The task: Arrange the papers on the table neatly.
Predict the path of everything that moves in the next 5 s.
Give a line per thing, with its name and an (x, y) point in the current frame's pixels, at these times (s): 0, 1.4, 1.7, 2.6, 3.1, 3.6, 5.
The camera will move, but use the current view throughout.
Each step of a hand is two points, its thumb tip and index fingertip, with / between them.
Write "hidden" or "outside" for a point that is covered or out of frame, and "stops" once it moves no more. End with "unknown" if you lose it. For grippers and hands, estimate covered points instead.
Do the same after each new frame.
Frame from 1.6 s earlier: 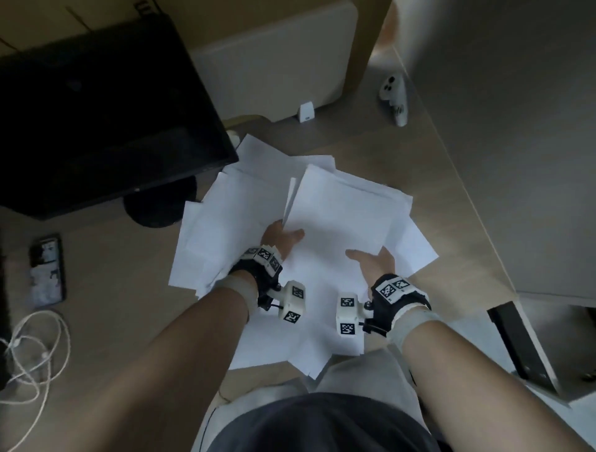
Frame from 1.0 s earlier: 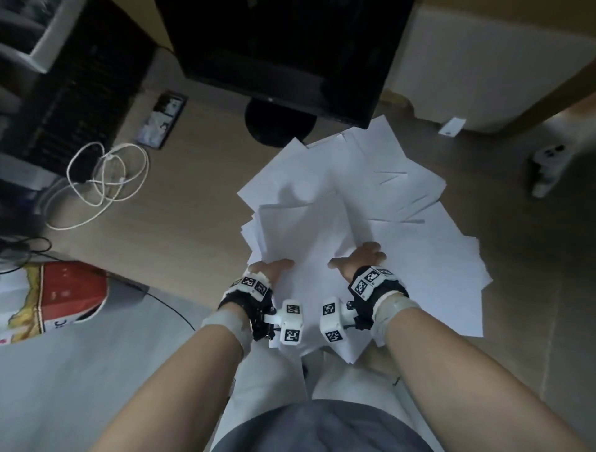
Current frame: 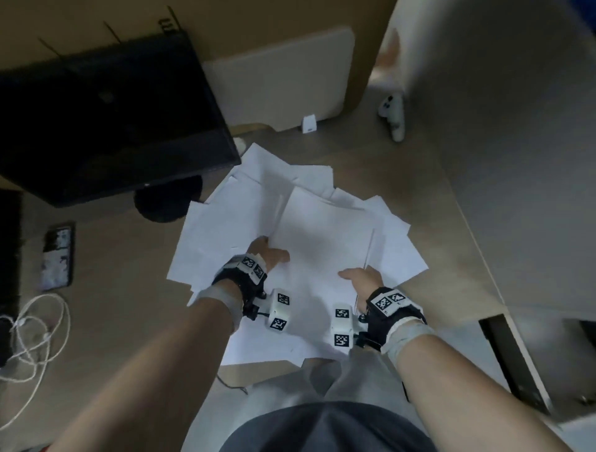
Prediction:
stack of white papers: (319, 256) (334, 272) (330, 253) (238, 235) (232, 229) (188, 203) (316, 286)
left hand: (287, 258)/(276, 253) (294, 277)/(295, 265) (294, 266)/(291, 246) (249, 265)/(224, 276) (241, 251)/(235, 268) (228, 244)/(228, 247) (259, 291)/(256, 292)
right hand: (338, 274)/(354, 274) (334, 296)/(335, 302) (349, 282)/(359, 286) (278, 231)/(300, 204) (263, 220)/(272, 215) (243, 211)/(249, 204) (341, 302)/(382, 293)

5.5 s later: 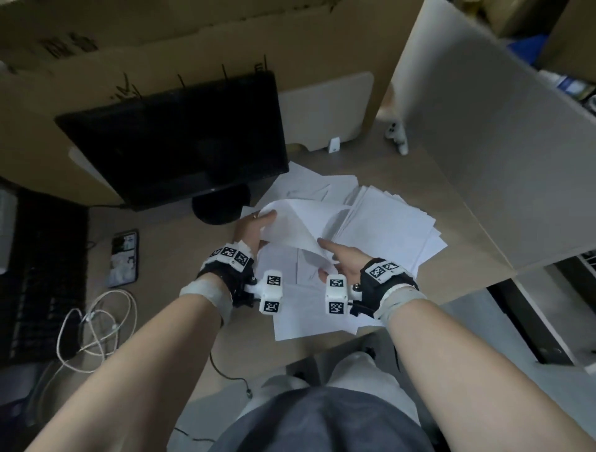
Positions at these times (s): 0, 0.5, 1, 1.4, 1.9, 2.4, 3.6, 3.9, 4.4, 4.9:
stack of white papers: (389, 231) (389, 231) (395, 222) (391, 222) (403, 196) (393, 131) (348, 146) (332, 136) (360, 135) (372, 166)
white paper sheet: (300, 228) (379, 211) (383, 239) (388, 239) (393, 212) hidden hidden hidden hidden hidden
left hand: (276, 216)/(277, 213) (334, 232)/(333, 235) (363, 234)/(327, 234) (363, 234)/(338, 231) (370, 222)/(365, 214) (351, 184)/(335, 177) (320, 152)/(300, 160) (304, 147)/(288, 156) (325, 142)/(306, 148) (341, 176)/(328, 177)
right hand: (315, 242)/(325, 261) (399, 245)/(413, 237) (399, 244)/(416, 260) (404, 246)/(410, 256) (412, 226)/(419, 233) (403, 153)/(405, 147) (361, 172)/(373, 156) (351, 163)/(352, 155) (364, 143)/(365, 138) (374, 176)/(372, 164)

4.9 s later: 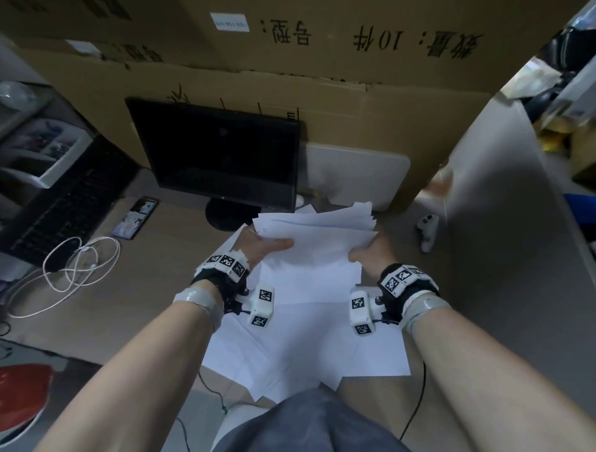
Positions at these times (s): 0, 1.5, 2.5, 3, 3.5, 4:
stack of white papers: (315, 250) (311, 257) (302, 230) (258, 314) (289, 288) (320, 289)
left hand: (295, 243)/(286, 238) (283, 266)/(276, 258) (287, 234)/(281, 241) (257, 314)/(246, 331) (270, 288)/(245, 290) (301, 276)/(291, 264)
right hand: (345, 258)/(356, 246) (337, 267)/(340, 260) (312, 245)/(322, 244) (272, 310)/(277, 304) (305, 297)/(310, 296) (337, 309)/(358, 319)

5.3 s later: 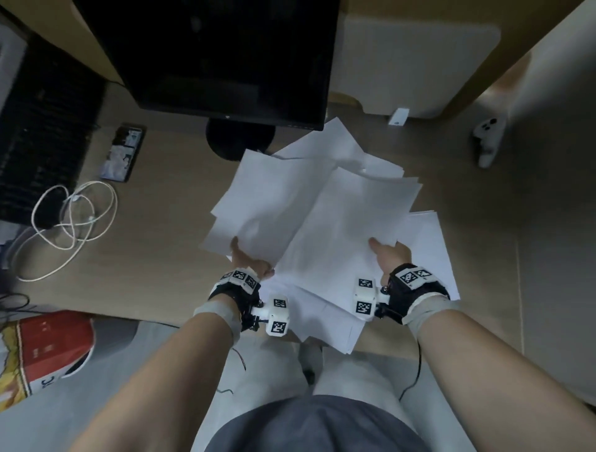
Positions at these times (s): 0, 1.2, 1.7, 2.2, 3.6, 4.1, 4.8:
stack of white papers: (345, 238) (260, 198) (276, 216) (287, 217) (324, 181) (328, 175) (342, 168)
left hand: (242, 231)/(256, 249) (197, 227)/(204, 228) (249, 209)/(226, 230) (270, 211)/(249, 226) (281, 192)/(269, 178) (294, 196)/(285, 181) (302, 185)/(289, 177)
right hand: (373, 238)/(378, 242) (275, 192)/(279, 196) (301, 213)/(334, 205) (304, 212)/(344, 219) (356, 190)/(359, 179) (355, 192)/(360, 180) (368, 169)/(374, 162)

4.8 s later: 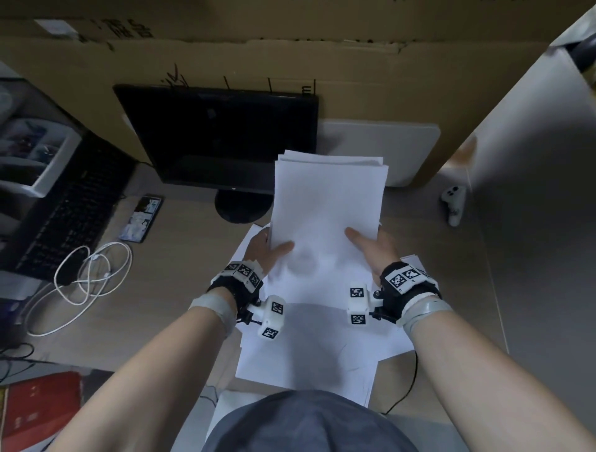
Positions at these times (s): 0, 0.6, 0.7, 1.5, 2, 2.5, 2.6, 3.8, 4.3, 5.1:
stack of white papers: (326, 228) (307, 241) (306, 241) (300, 231) (310, 285) (303, 287) (303, 289) (336, 299) (329, 295) (333, 291)
white paper sheet: (396, 312) (396, 312) (396, 312) (396, 312) (396, 312) (396, 312) (396, 312) (400, 302) (372, 227) hidden
left hand: (293, 243)/(283, 236) (277, 254)/(268, 248) (277, 253)/(268, 248) (278, 235)/(270, 239) (265, 305)/(269, 314) (253, 317)/(262, 321) (259, 307)/(267, 315) (308, 316)/(291, 312) (308, 298)/(292, 295) (312, 281)/(300, 293)
right hand: (346, 228)/(351, 223) (328, 256)/(333, 250) (328, 268)/(332, 256) (332, 255)/(332, 253) (336, 304)/(343, 307) (320, 314)/(334, 317) (324, 318)/(333, 316) (413, 314)/(424, 312) (370, 233)/(376, 230) (356, 274)/(389, 274)

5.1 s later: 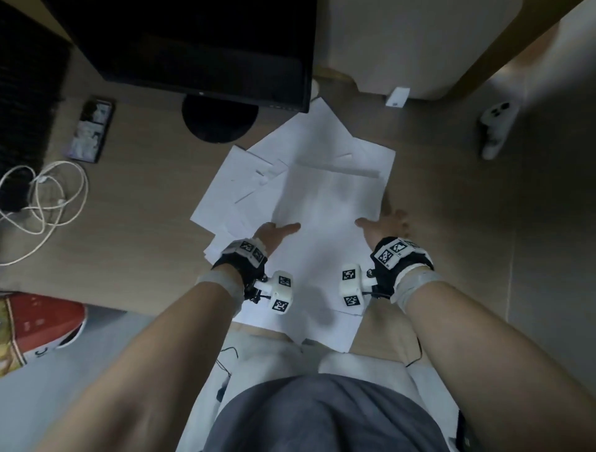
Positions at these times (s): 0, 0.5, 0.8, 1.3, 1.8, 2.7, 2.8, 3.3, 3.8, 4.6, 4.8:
stack of white papers: (324, 235) (356, 232) (322, 227) (278, 231) (291, 223) (333, 224) (329, 230) (328, 242) (319, 236) (327, 197) (344, 173)
few loose white sheets: (256, 214) (256, 214) (256, 214) (256, 214) (256, 214) (261, 237) (259, 236) (266, 224) (253, 225) hidden hidden
left hand: (299, 224)/(285, 233) (339, 241)/(320, 232) (309, 244)/(296, 244) (262, 250)/(252, 250) (267, 231)/(261, 229) (235, 242)/(217, 207) (244, 240)/(219, 209) (282, 224)/(267, 228) (259, 206)/(254, 230) (307, 193)/(299, 188) (319, 188)/(309, 161)
right hand: (353, 218)/(392, 218) (372, 214)/(396, 228) (352, 222)/(363, 210) (299, 231)/(342, 205) (303, 224)/(324, 218) (353, 224)/(388, 221) (346, 229)/(379, 227) (340, 230)/(381, 213) (346, 229)/(348, 218) (364, 206)/(364, 188) (379, 190)/(392, 188)

